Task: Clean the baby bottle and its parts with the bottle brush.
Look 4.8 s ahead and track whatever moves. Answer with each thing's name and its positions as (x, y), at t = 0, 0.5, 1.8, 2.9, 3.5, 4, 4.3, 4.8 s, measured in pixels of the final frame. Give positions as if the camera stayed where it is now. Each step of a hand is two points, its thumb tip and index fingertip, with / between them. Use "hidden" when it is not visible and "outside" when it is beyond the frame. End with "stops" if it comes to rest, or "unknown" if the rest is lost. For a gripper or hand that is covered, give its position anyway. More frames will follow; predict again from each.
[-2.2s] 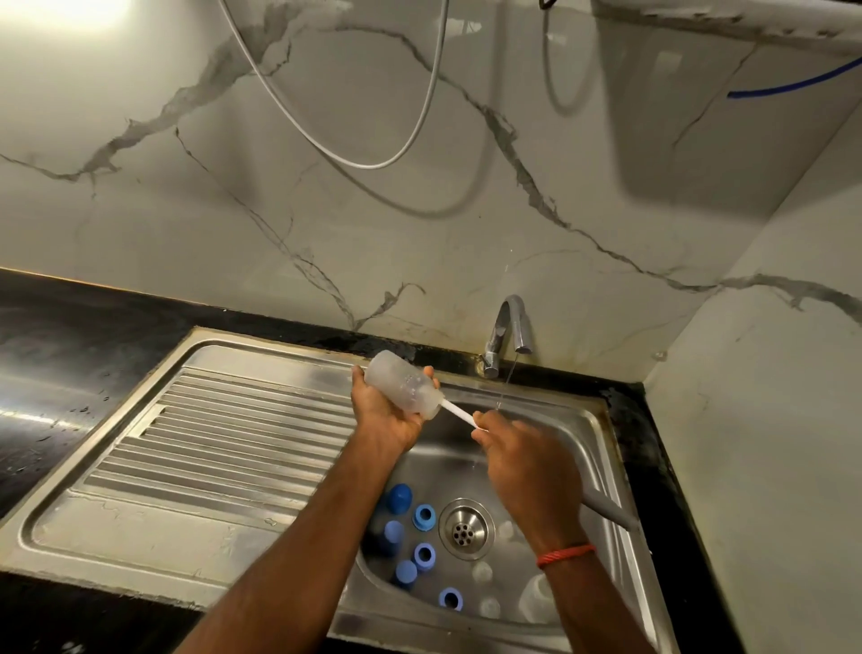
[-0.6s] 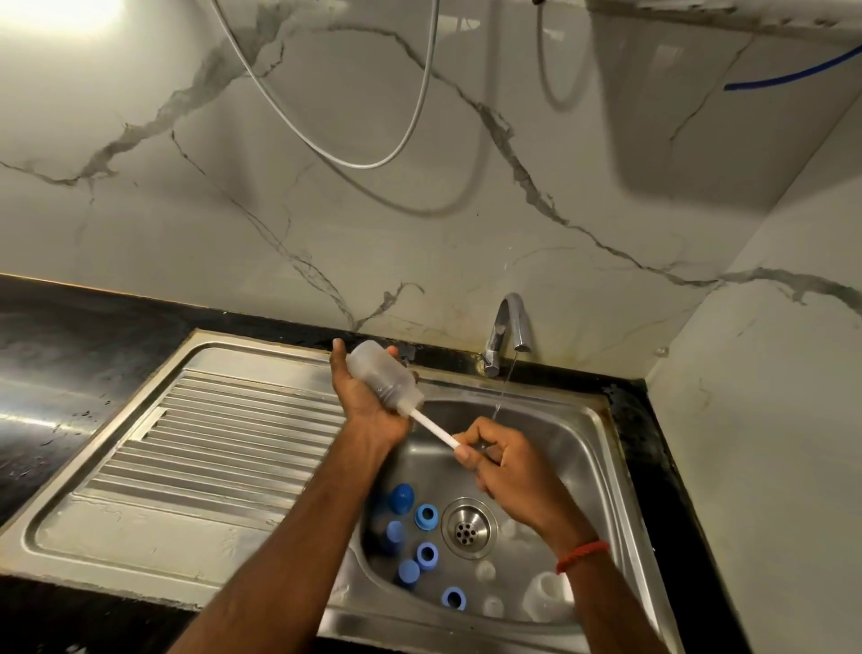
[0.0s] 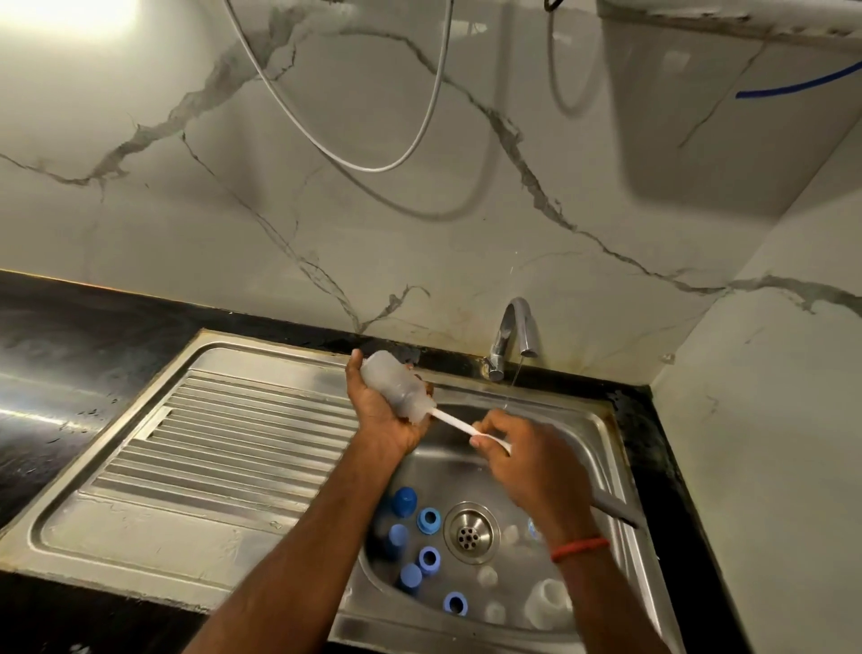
clear plastic baby bottle: (396, 386) (380, 388) (367, 398) (380, 403) (374, 384) (428, 395) (388, 394) (411, 411)
white and grey bottle brush: (481, 436) (481, 453) (505, 476) (500, 471) (500, 444) (505, 439) (486, 469) (496, 432)
left hand: (367, 348)/(405, 364) (348, 360)/(383, 369) (337, 375)/(367, 381) (339, 380)/(379, 380) (336, 362)/(372, 377) (432, 400)/(432, 355) (375, 356)/(400, 358) (385, 361)/(439, 380)
right hand: (478, 432)/(480, 437) (479, 456)/(478, 458) (496, 480)/(497, 479) (487, 468)/(487, 464) (497, 449)/(484, 432) (500, 441)/(495, 417) (485, 472)/(467, 456) (495, 436)/(487, 408)

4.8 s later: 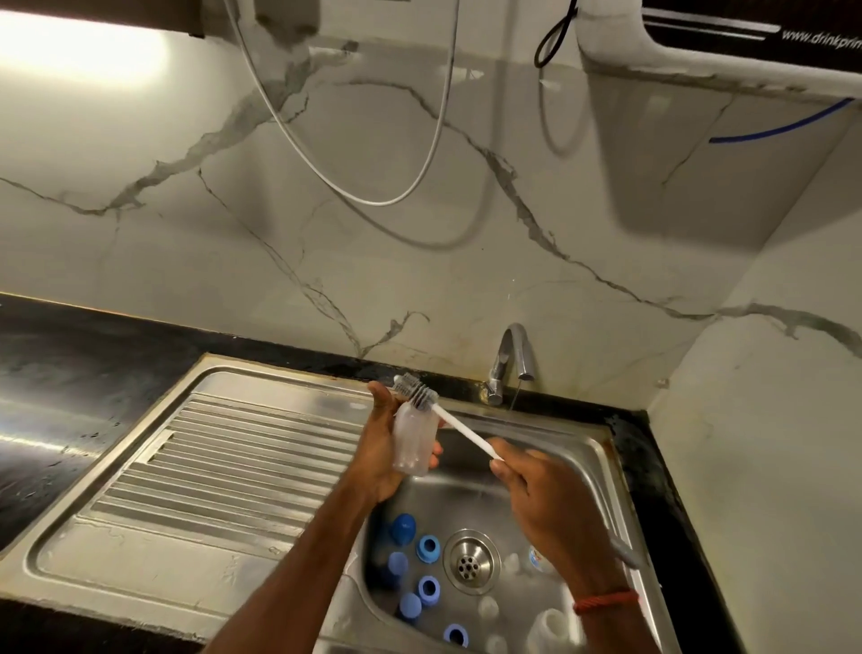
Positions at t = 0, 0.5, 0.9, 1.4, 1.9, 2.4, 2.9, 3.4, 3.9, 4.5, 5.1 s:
clear plastic baby bottle: (414, 434) (410, 426) (423, 422) (437, 436) (439, 432) (426, 432) (418, 420) (434, 431) (442, 424) (457, 422) (435, 412)
white and grey bottle brush: (496, 456) (530, 455) (515, 443) (532, 455) (516, 447) (512, 453) (525, 468) (520, 459) (548, 460) (548, 449) (536, 488)
left hand: (389, 385)/(440, 404) (444, 409)/(417, 394) (417, 386)/(435, 392) (437, 393)/(448, 405) (437, 397)/(451, 401) (419, 392)/(442, 402) (412, 382)/(437, 399) (448, 417)/(452, 400) (441, 397)/(454, 397) (449, 394)/(492, 424) (423, 391)/(439, 395)
right hand: (495, 459)/(487, 432) (533, 463)/(526, 443) (523, 454)/(515, 437) (537, 461)/(528, 441) (523, 454)/(515, 437) (514, 463)/(508, 445) (529, 474)/(525, 462) (525, 469)/(520, 458) (554, 467)/(546, 459) (550, 451)/(539, 445) (536, 489)/(532, 492)

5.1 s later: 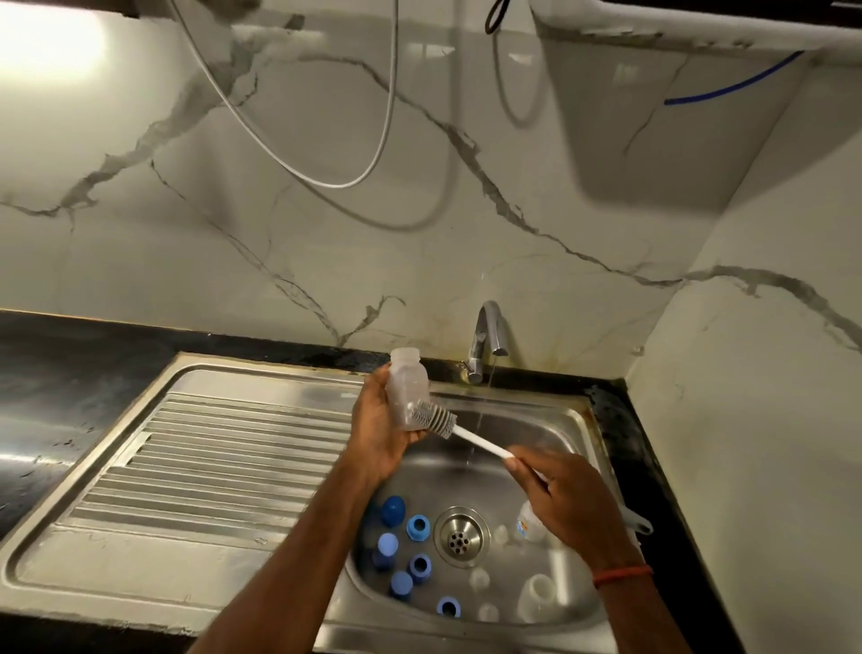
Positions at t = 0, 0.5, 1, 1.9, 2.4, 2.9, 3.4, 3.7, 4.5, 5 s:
clear plastic baby bottle: (408, 390) (415, 392) (419, 398) (404, 376) (412, 387) (418, 385) (416, 387) (407, 374) (397, 375) (399, 383)
white and grey bottle brush: (509, 456) (502, 454) (499, 433) (485, 443) (477, 408) (486, 399) (495, 400) (493, 439) (493, 427) (470, 433)
left hand: (393, 370)/(411, 373) (402, 378)/(409, 370) (402, 378)/(426, 382) (384, 350)/(412, 364) (396, 349)/(429, 371) (400, 352)/(431, 367) (398, 349)/(438, 374) (387, 338)/(422, 352) (381, 351)/(403, 360) (383, 357)/(404, 368)
right hand: (508, 456)/(506, 460) (503, 451)/(500, 453) (497, 435)/(496, 439) (486, 444)/(483, 448) (481, 407)/(478, 413) (487, 397)/(489, 412) (496, 400)/(498, 418) (491, 438)/(492, 455) (493, 434)/(491, 454) (470, 438)/(471, 450)

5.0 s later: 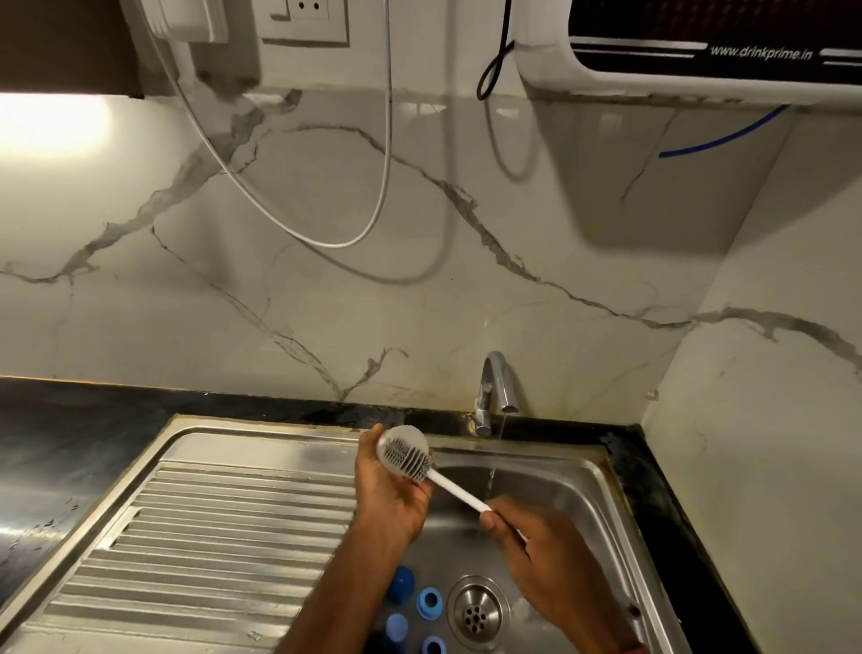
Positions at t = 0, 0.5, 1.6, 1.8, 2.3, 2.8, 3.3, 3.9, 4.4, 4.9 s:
clear plastic baby bottle: (404, 450) (407, 451) (417, 457) (410, 459) (424, 479) (448, 481) (437, 482) (435, 486) (448, 499) (491, 540)
white and grey bottle brush: (485, 510) (506, 496) (496, 505) (548, 489) (522, 506) (535, 501) (536, 513) (532, 522) (556, 513) (590, 551)
left hand: (387, 423)/(409, 432) (392, 422)/(414, 436) (404, 426)/(421, 436) (421, 443)/(395, 429) (448, 506)/(428, 454) (470, 518)/(456, 460) (456, 509)/(446, 456) (455, 495)/(446, 448) (468, 499)/(451, 459) (507, 560)/(492, 507)
right hand: (485, 516)/(486, 529) (503, 504)/(499, 516) (495, 511)/(492, 522) (543, 494)/(547, 514) (526, 506)/(518, 527) (540, 509)/(530, 522) (537, 516)/(540, 534) (534, 526)/(533, 539) (558, 517)/(555, 533) (589, 556)/(570, 539)

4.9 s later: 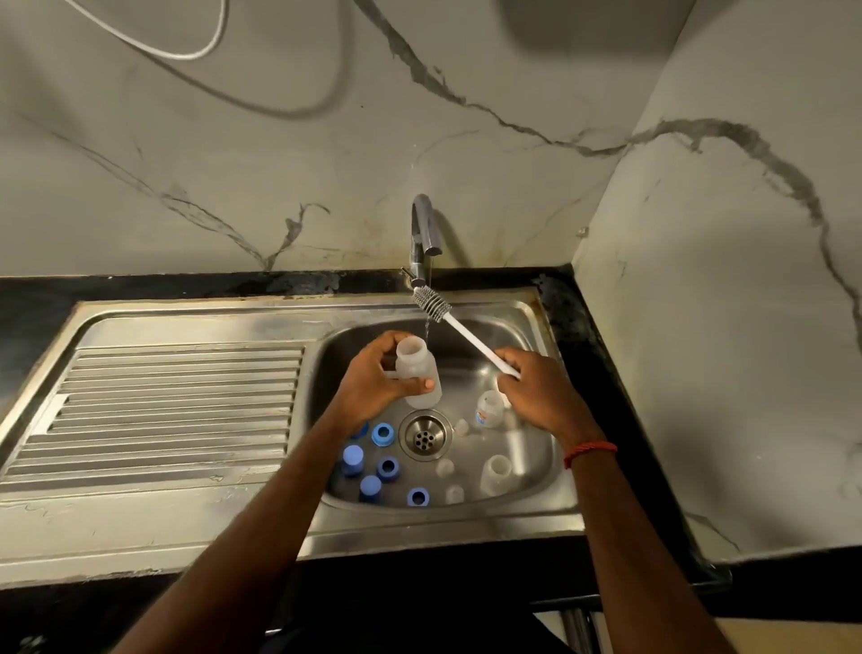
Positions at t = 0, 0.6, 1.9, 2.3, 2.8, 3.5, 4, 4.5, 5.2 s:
clear plastic baby bottle: (418, 372) (475, 401) (499, 442) stops
white and grey bottle brush: (506, 368) (517, 349) (535, 371) (507, 369) (484, 338) (444, 360) (450, 361) (430, 358) (423, 354)
clear silicone bottle nipple: (444, 468) (444, 468) (444, 468) (430, 431) (412, 382) (363, 324) (338, 326) (333, 319) (312, 300)
left hand: (432, 385)/(417, 344) (485, 420)/(477, 383) (466, 435)/(473, 417) (444, 460)/(441, 447) (417, 379)/(418, 383) (360, 314)/(372, 310) (323, 314)/(337, 313) (316, 307)/(336, 307) (303, 291)/(336, 288)
right hand: (505, 373)/(489, 362) (513, 352)/(511, 354) (531, 377)/(529, 378) (511, 378)/(504, 370) (486, 340)/(478, 333) (445, 363)/(442, 373) (450, 364)/(446, 370) (433, 378)/(430, 356) (416, 354)/(417, 354)

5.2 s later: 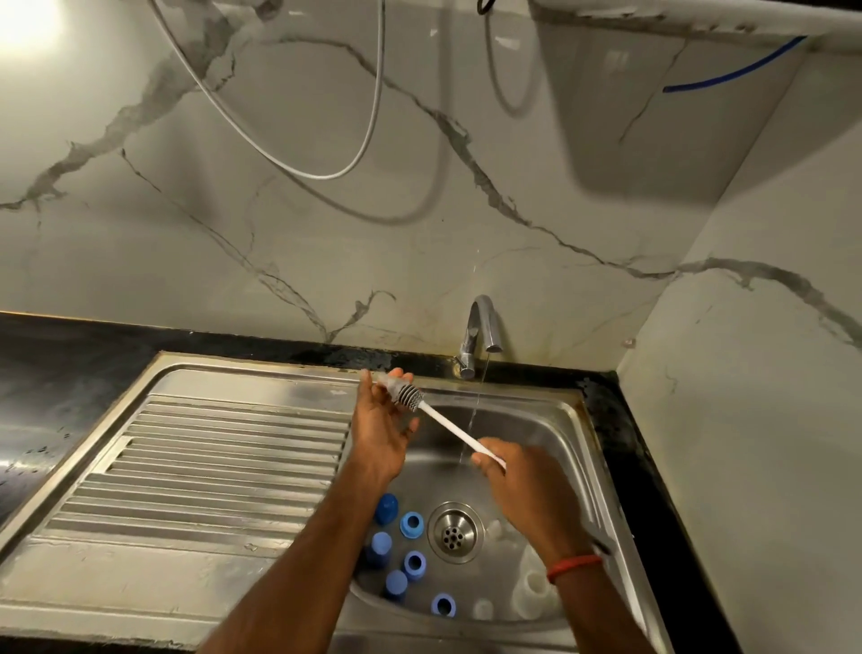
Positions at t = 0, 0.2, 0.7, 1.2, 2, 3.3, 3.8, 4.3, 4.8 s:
white and grey bottle brush: (482, 449) (478, 440) (479, 455) (510, 445) (483, 448) (500, 446) (493, 450) (502, 433) (499, 440)
clear silicone bottle nipple: (381, 382) (390, 382) (391, 395) (356, 392) (414, 384) (406, 385) (399, 383) (421, 378) (412, 376)
left hand: (375, 373)/(403, 373) (383, 368)/(400, 370) (386, 382)/(398, 386) (342, 369)/(359, 372) (408, 380)/(425, 376) (419, 397)/(410, 379) (396, 384)/(402, 380) (422, 380)/(423, 378) (416, 382)/(419, 379)
right hand: (476, 448)/(475, 448) (472, 449)/(477, 446) (472, 458)/(475, 459) (504, 452)/(507, 438) (475, 451)/(471, 460) (496, 449)/(496, 462) (489, 453)/(496, 477) (496, 437)/(496, 454) (495, 445)/(495, 459)

